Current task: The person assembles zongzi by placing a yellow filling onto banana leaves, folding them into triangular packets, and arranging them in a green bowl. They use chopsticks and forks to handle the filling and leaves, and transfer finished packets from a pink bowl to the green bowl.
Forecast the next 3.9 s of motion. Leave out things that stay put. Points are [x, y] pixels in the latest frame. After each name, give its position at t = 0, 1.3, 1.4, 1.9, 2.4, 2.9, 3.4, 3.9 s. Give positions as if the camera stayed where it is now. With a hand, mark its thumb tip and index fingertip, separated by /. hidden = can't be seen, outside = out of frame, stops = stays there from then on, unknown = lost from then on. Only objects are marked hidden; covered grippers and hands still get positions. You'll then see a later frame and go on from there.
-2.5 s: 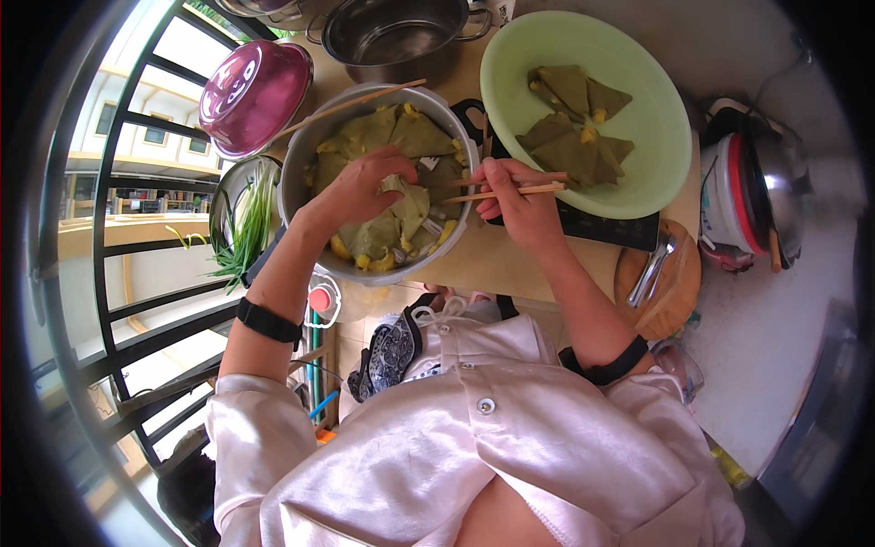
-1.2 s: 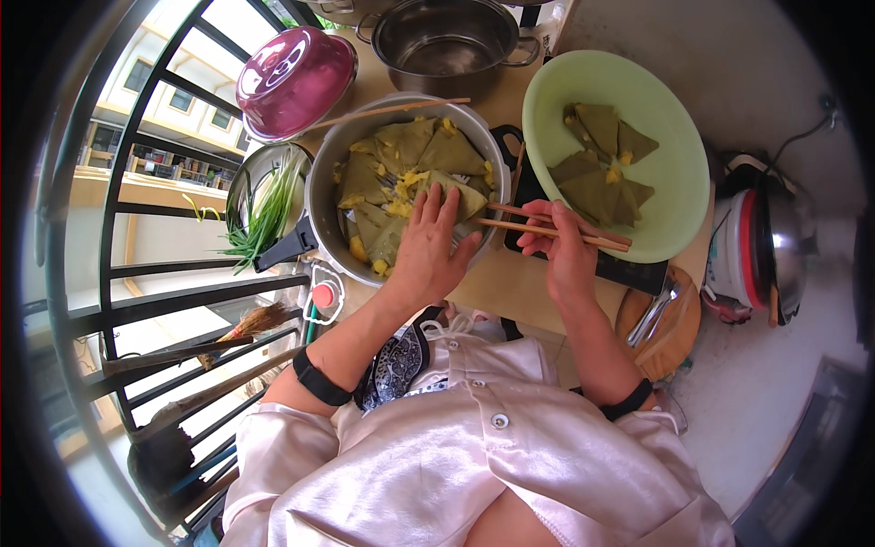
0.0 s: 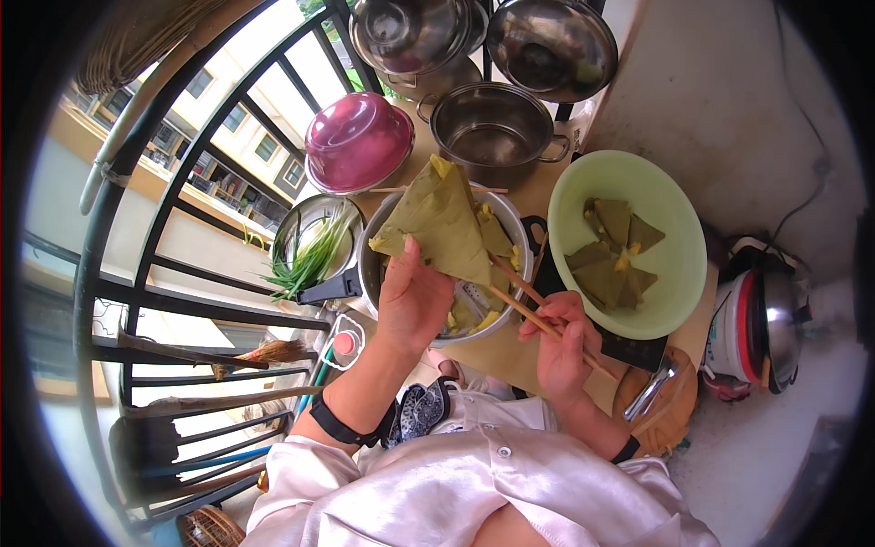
pair of wooden chopsticks: [550, 317] [574, 310] [645, 312] [613, 294] [649, 324] [653, 329] [660, 330] [684, 348]
triangular leaf-wrapped zongzi: [437, 226] [464, 245] [467, 239] [579, 248] [639, 279] [644, 286] [648, 290] [679, 301]
left hand: [408, 238]/[431, 205] [449, 258]/[461, 223] [458, 251]/[463, 214] [567, 272]/[570, 222] [600, 304]/[615, 221] [601, 297]/[625, 229] [612, 273]/[612, 194] [581, 250]/[575, 194]
right hand: [580, 324]/[545, 314] [605, 427]/[607, 384] [677, 373]/[662, 334] [578, 272]/[578, 250] [640, 292]/[639, 285] [643, 301]/[641, 289] [646, 304]/[645, 288] [686, 311]/[685, 299]

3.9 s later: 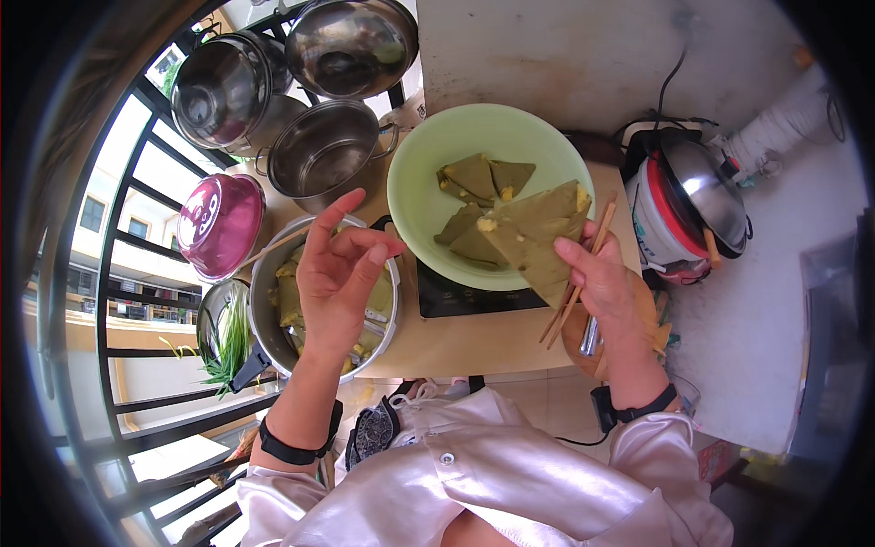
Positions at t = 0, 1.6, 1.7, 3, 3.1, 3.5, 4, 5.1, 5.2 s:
pair of wooden chopsticks: [580, 276] [672, 289] [673, 292] [675, 280] [675, 280] [672, 279] [671, 285] [374, 268] [378, 276]
triangular leaf-wrapped zongzi: [539, 235] [521, 190] [521, 188] [514, 179] [511, 179] [497, 172] [488, 170] stops
left hand: [381, 247]/[357, 194] [520, 186]/[520, 172] [524, 186]/[523, 172] [508, 168]/[499, 161] [505, 166]/[496, 159] [485, 157]/[480, 151] [468, 137]/[456, 132] [262, 303]/[272, 297] [265, 307]/[273, 302]
right hand: [561, 238]/[558, 225] [653, 267]/[638, 260] [654, 273]/[640, 266] [655, 269]/[644, 256] [655, 270]/[645, 255] [652, 271]/[642, 257] [655, 271]/[642, 255] [384, 235]/[379, 253] [381, 244]/[380, 263]

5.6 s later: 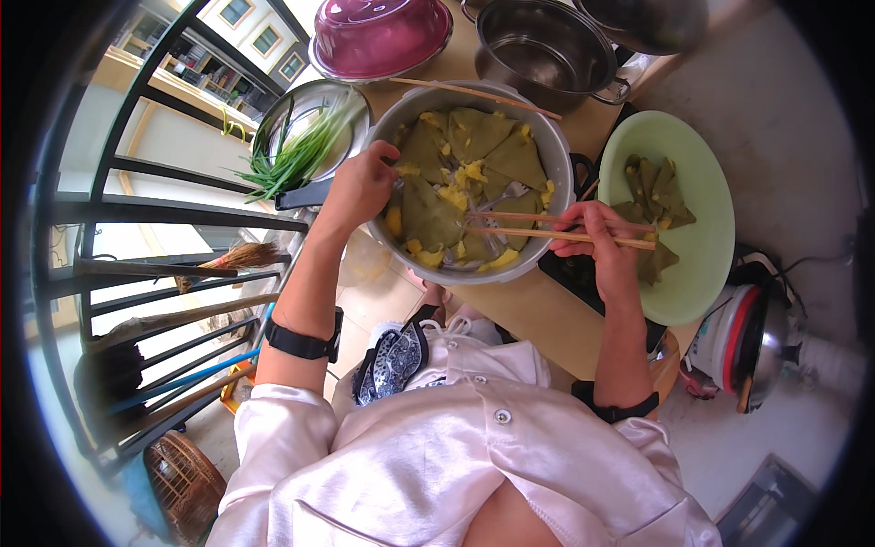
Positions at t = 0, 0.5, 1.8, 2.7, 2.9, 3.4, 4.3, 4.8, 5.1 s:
pair of wooden chopsticks: [561, 228] [521, 184] [507, 169] [494, 166] [493, 168] [526, 174] [551, 138] [572, 136] [578, 145]
triangular leaf-wrapped zongzi: [428, 217] [428, 217] [431, 218] [435, 223] [438, 225] [443, 222] [481, 150] [492, 130] [497, 116]
left hand: [388, 172]/[393, 157] [394, 159]/[392, 144] [391, 153]/[393, 139] [419, 199]/[435, 163] [425, 205]/[443, 171] [435, 212]/[462, 186] [415, 97]/[449, 115] [411, 104]/[451, 118] [349, 121]/[378, 118]
right hand: [592, 204]/[567, 215] [544, 152]/[524, 166] [536, 130]/[516, 152] [514, 122]/[501, 150] [505, 129]/[493, 158] [547, 126]/[527, 161] [620, 96]/[593, 114] [643, 110]/[624, 123] [657, 130]/[630, 136]

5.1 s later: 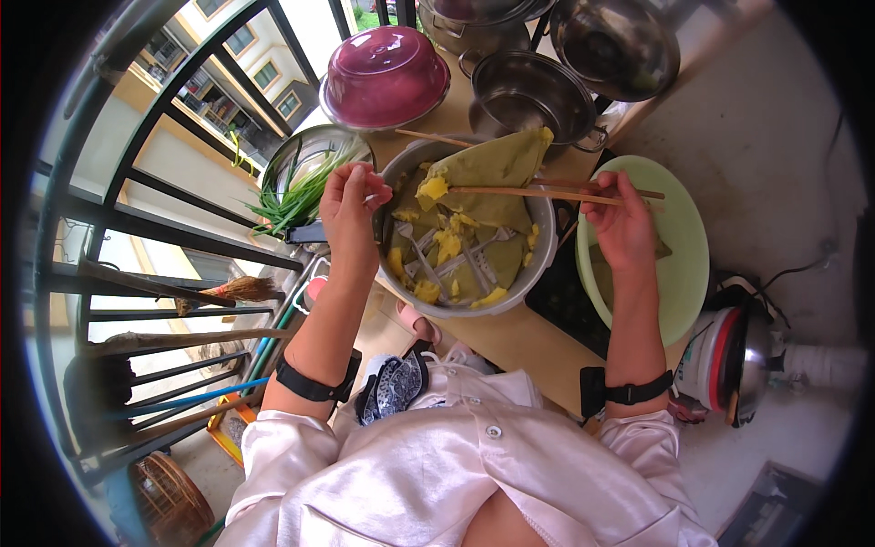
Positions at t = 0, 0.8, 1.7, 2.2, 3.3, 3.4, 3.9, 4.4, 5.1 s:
pair of wooden chopsticks: [558, 191] [613, 245] [509, 165] [536, 231] [626, 292] [629, 303] [611, 293] [593, 274] [522, 292]
triangular leaf-wrapped zongzi: [489, 167] [455, 178] [454, 178] [441, 207] [545, 288] [547, 304] [531, 288] [508, 286] [363, 228]
single wooden chopstick: [448, 139] [478, 215] [479, 227] stops
left hand: [364, 167]/[387, 166] [415, 177]/[419, 181] [415, 166]/[421, 162] [407, 186]/[443, 190] [505, 294]/[533, 276] [500, 300]/[536, 284] [490, 304]/[507, 278] [480, 303]/[490, 277] [326, 238]/[356, 208]
right hand: [626, 173]/[603, 180] [671, 248]/[637, 245] [547, 145]/[528, 157] [588, 216]/[556, 225] [703, 288]/[683, 292] [706, 287]/[685, 294] [669, 267]/[646, 279] [664, 247]/[642, 257] [536, 290]/[523, 289]

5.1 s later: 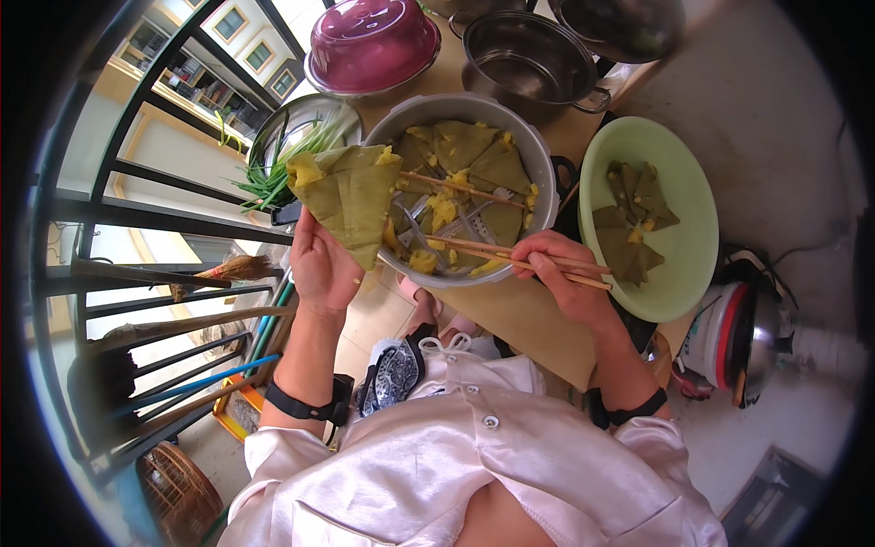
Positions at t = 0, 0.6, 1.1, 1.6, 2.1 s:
pair of wooden chopsticks: [520, 258] [498, 266] [510, 259] [530, 248] [545, 232]
triangular leaf-wrapped zongzi: [349, 196] [373, 206] [383, 208] [401, 206] [405, 190]
left hand: [308, 208]/[338, 174] [324, 222]/[353, 191] [335, 218]/[365, 191] [353, 211]/[385, 186] [356, 193]/[392, 166]
right hand: [535, 256]/[521, 256] [507, 270]/[497, 266] [527, 249]/[512, 256] [567, 226]/[544, 239] [571, 207]/[548, 226]

